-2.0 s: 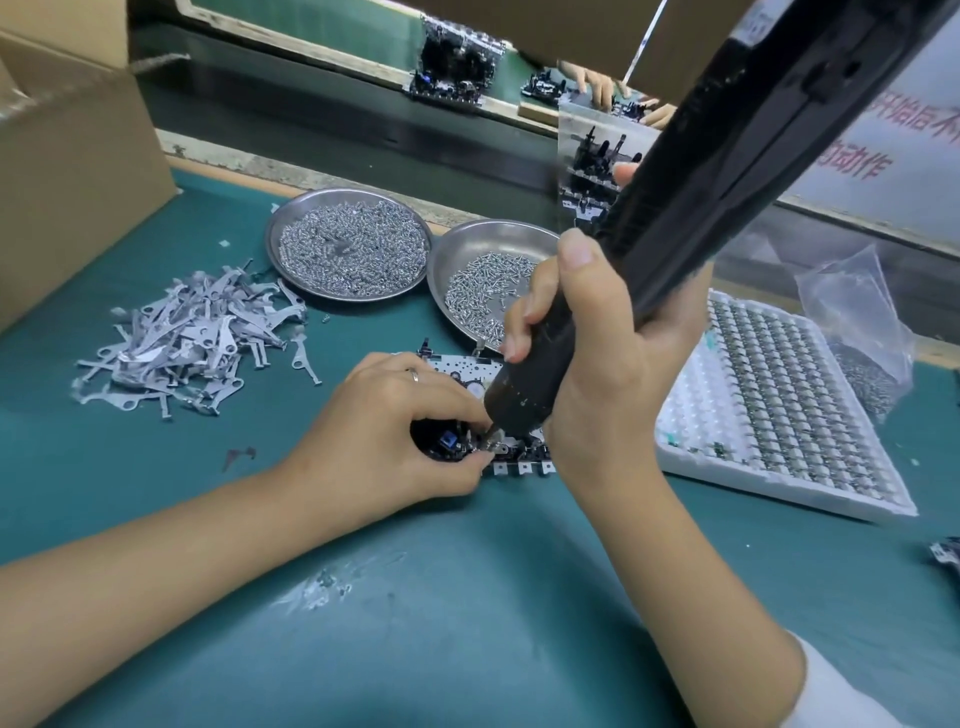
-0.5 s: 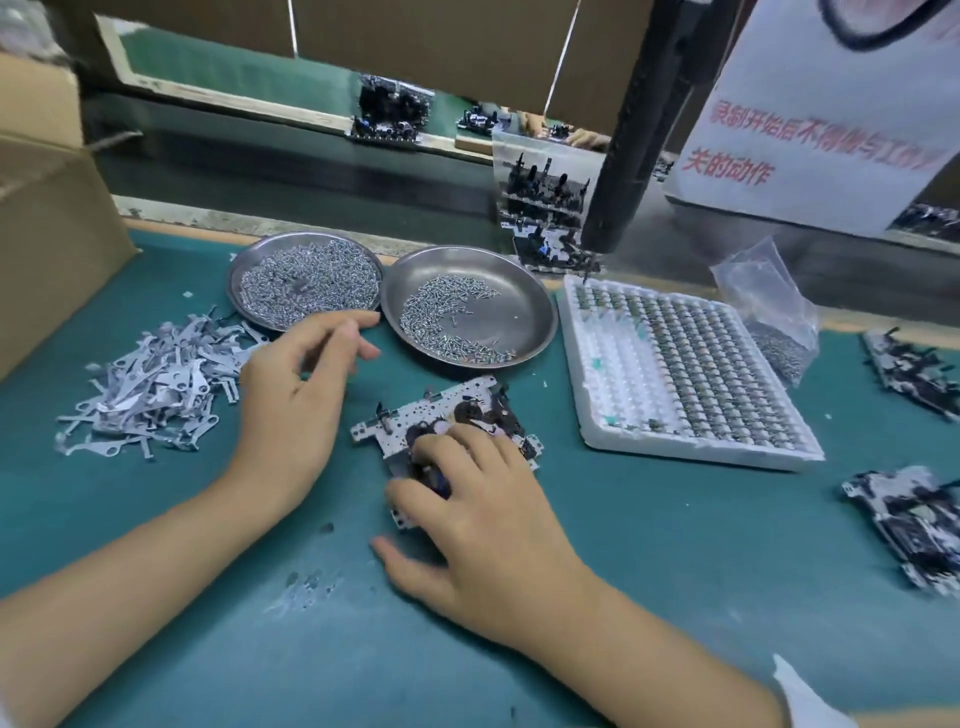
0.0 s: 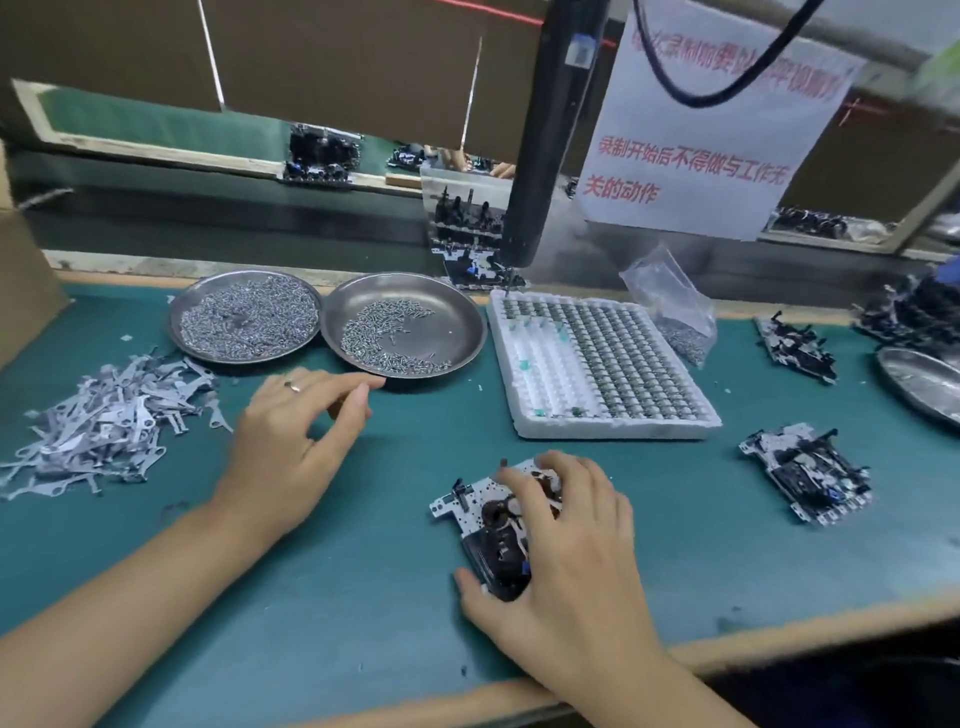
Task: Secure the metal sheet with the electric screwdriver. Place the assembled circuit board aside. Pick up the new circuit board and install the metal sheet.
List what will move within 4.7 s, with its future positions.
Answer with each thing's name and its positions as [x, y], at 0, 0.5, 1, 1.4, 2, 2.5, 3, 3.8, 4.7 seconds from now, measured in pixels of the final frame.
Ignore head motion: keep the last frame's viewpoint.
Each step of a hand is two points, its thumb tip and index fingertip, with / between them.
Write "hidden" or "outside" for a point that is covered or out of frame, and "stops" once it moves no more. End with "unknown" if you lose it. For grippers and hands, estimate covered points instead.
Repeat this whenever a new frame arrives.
black and silver circuit board: [507, 522] [664, 527] [800, 442] [786, 443] [786, 443] [786, 443] hidden hidden hidden
black and silver circuit board: [480, 269] [480, 269] [480, 269] [480, 269] [512, 272] [439, 210] [368, 441] [371, 422] [374, 426]
small flat metal sheet: hidden hidden hidden hidden hidden hidden hidden [360, 401] [370, 431]
left hand: [366, 388]/[379, 381] [368, 399]/[379, 390] [374, 400]/[384, 395] [366, 337]/[372, 322] [464, 275]/[458, 274] [368, 240]/[401, 204] [343, 493]/[336, 455] [332, 368]/[339, 346] [367, 424]/[369, 403]
right hand: [463, 576]/[491, 474] [628, 562]/[654, 435] [779, 458]/[783, 393] [450, 418]/[429, 391] [445, 359]/[443, 303] [450, 346]/[459, 297] [367, 481]/[353, 428] [387, 409]/[372, 382] [397, 423]/[377, 412]

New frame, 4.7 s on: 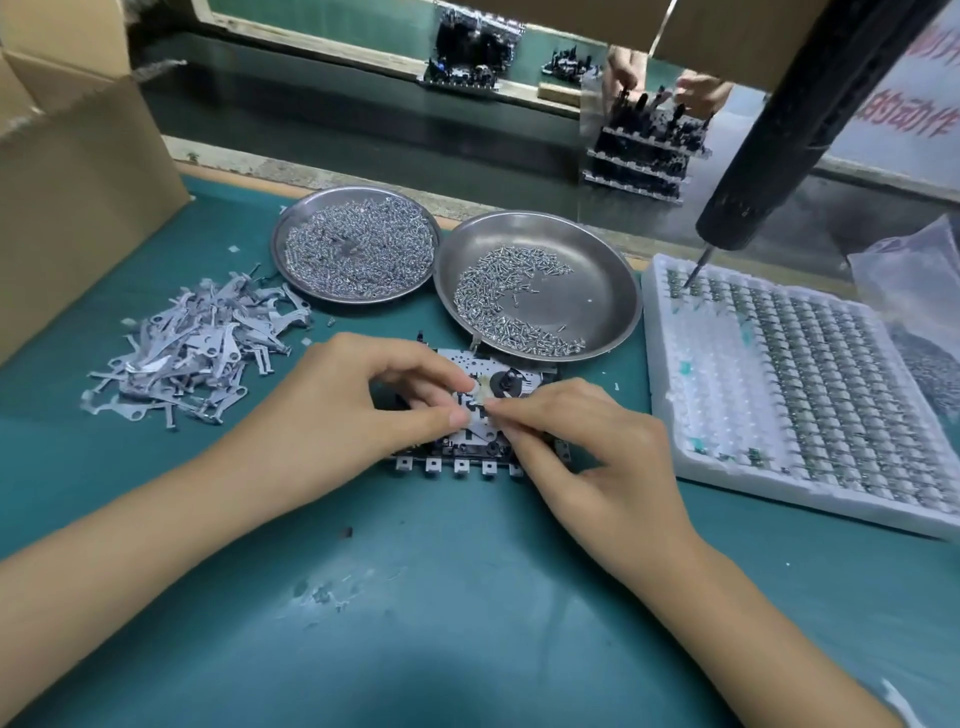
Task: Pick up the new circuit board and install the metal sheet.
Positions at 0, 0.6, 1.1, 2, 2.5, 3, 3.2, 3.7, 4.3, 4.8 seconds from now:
left hand: [472, 416]/[480, 391] [473, 434]/[486, 404] [469, 433]/[490, 400] [460, 436]/[499, 389] [473, 435]/[492, 392] [483, 417]/[485, 372] [386, 260]/[392, 232] [379, 247]/[384, 240] [374, 251]/[365, 256] [444, 271]/[453, 266]
right hand: [510, 420]/[487, 402] [492, 439]/[480, 422] [498, 437]/[497, 439] [503, 437]/[502, 443] [507, 424]/[497, 435] [513, 412]/[504, 427] [515, 408]/[504, 421] [513, 403]/[505, 418] [521, 396]/[507, 400] [530, 328]/[512, 308]

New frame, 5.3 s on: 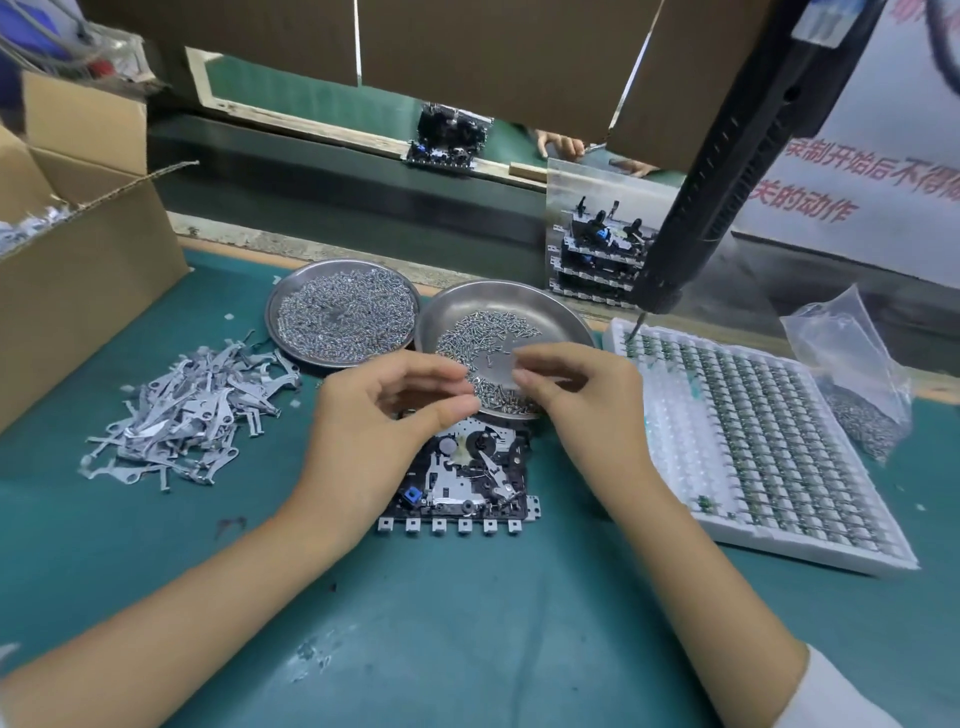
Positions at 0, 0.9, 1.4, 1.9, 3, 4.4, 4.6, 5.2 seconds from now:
small metal and green component: hidden hidden hidden [686, 358] [514, 417] [470, 454] [451, 484] [442, 499]
left hand: [483, 406]/[473, 369] [484, 402]/[473, 351] [499, 410]/[507, 374] [447, 363]/[463, 355] [503, 420]/[512, 397] [468, 460]/[479, 419] [405, 406]/[427, 411] [441, 474]/[459, 456]
right hand: [512, 372]/[509, 352] [493, 406]/[494, 383] [497, 416]/[479, 396] [714, 368]/[681, 351] [540, 439]/[533, 418] [479, 470]/[468, 450] [459, 493]/[447, 479] [454, 506]/[440, 496]

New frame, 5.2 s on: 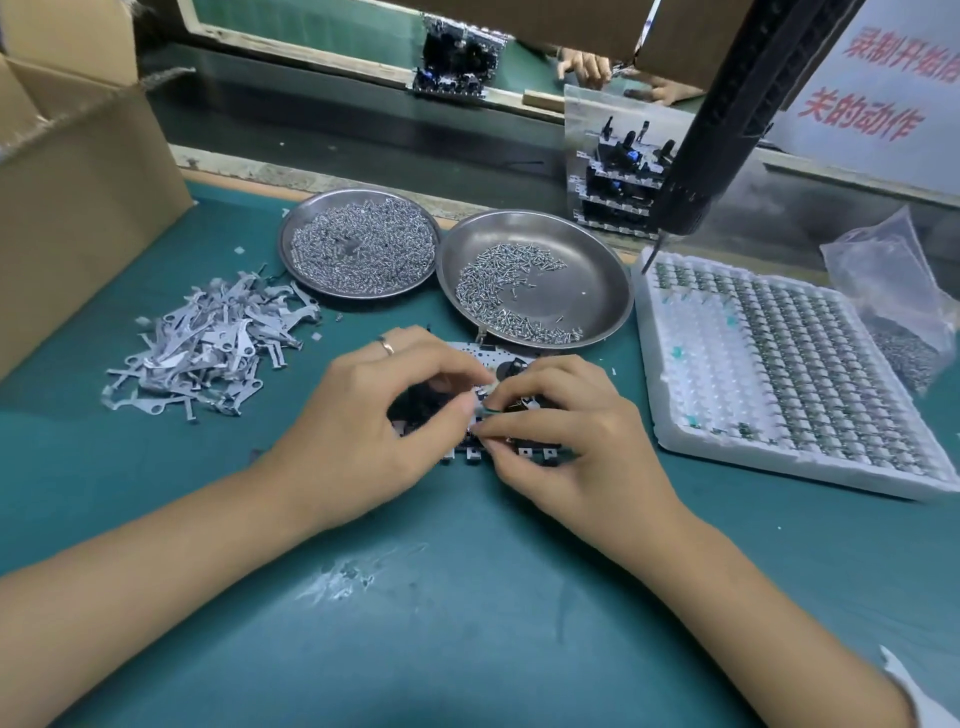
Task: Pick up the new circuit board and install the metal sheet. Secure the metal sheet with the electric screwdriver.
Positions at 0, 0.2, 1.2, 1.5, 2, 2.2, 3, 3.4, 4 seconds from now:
black electric screwdriver: [742, 102] [742, 102] outside [727, 89] [683, 127] [679, 135] [672, 152] [707, 161] [691, 108]
left hand: [475, 399]/[492, 381] [488, 444]/[501, 385] [491, 439]/[505, 407] [489, 440]/[503, 404] [489, 436]/[499, 405] [488, 436]/[497, 407] [487, 437]/[496, 411] [485, 438]/[498, 409] [491, 412]/[502, 356]
right hand: [487, 435]/[472, 425] [490, 436]/[477, 414] [653, 1]/outside [572, 152]/[622, 159] [559, 179]/[592, 179] [546, 180]/[588, 176] [542, 199]/[589, 173] [584, 178]/[625, 162] [627, 238]/[700, 192]

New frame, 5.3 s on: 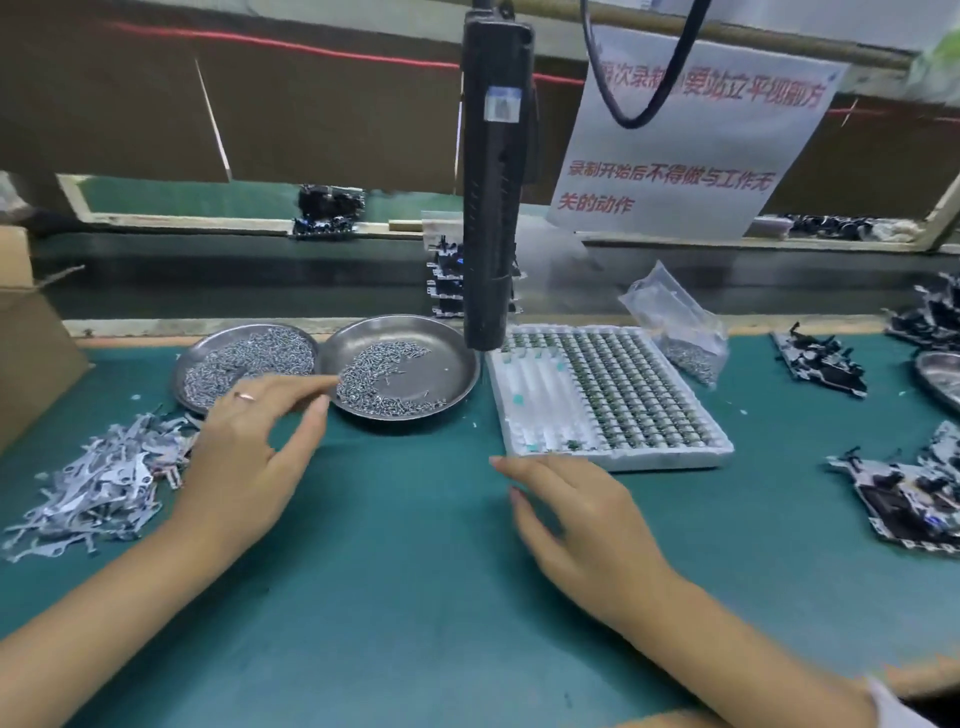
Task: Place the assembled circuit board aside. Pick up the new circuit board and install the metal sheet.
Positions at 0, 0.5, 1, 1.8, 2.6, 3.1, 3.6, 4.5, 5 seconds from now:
black and silver circuit board: [450, 258] [460, 238] [470, 216] [366, 496] [372, 478] [371, 477] [363, 482] [374, 475] [378, 478]
small flat metal sheet: hidden hidden hidden hidden hidden hidden [355, 427] [380, 469] [382, 482]
right hand: [513, 488]/[492, 455] [430, 438]/[413, 380] [442, 425]/[430, 366] [369, 543]/[348, 480] [381, 523]/[365, 472] [382, 522]/[368, 482] [380, 446]/[362, 403] [399, 460]/[380, 439] [399, 475]/[383, 463]

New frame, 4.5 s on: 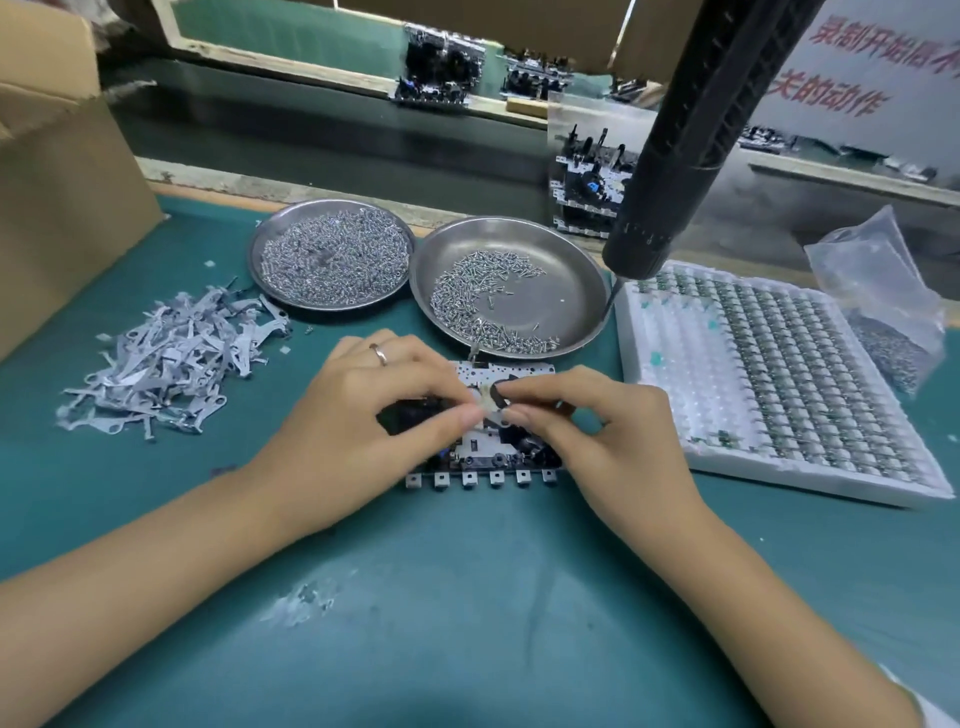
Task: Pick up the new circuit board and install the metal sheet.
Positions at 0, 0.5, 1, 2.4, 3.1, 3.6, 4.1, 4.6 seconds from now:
small flat metal sheet: [486, 420] [482, 433] [482, 439] [483, 432] [483, 432] [483, 432] hidden hidden
left hand: [492, 414]/[489, 408] [483, 434]/[472, 439] [482, 445]/[469, 443] [459, 372]/[462, 351] [350, 258]/[353, 245] [391, 278]/[391, 263] [520, 375]/[531, 330] [533, 381]/[544, 330]
right hand: [506, 410]/[490, 380] [502, 427]/[486, 409] [495, 450]/[485, 429] [524, 400]/[517, 411] [520, 400]/[513, 410] [524, 392]/[514, 402] [536, 385]/[517, 381] [534, 381]/[524, 397]

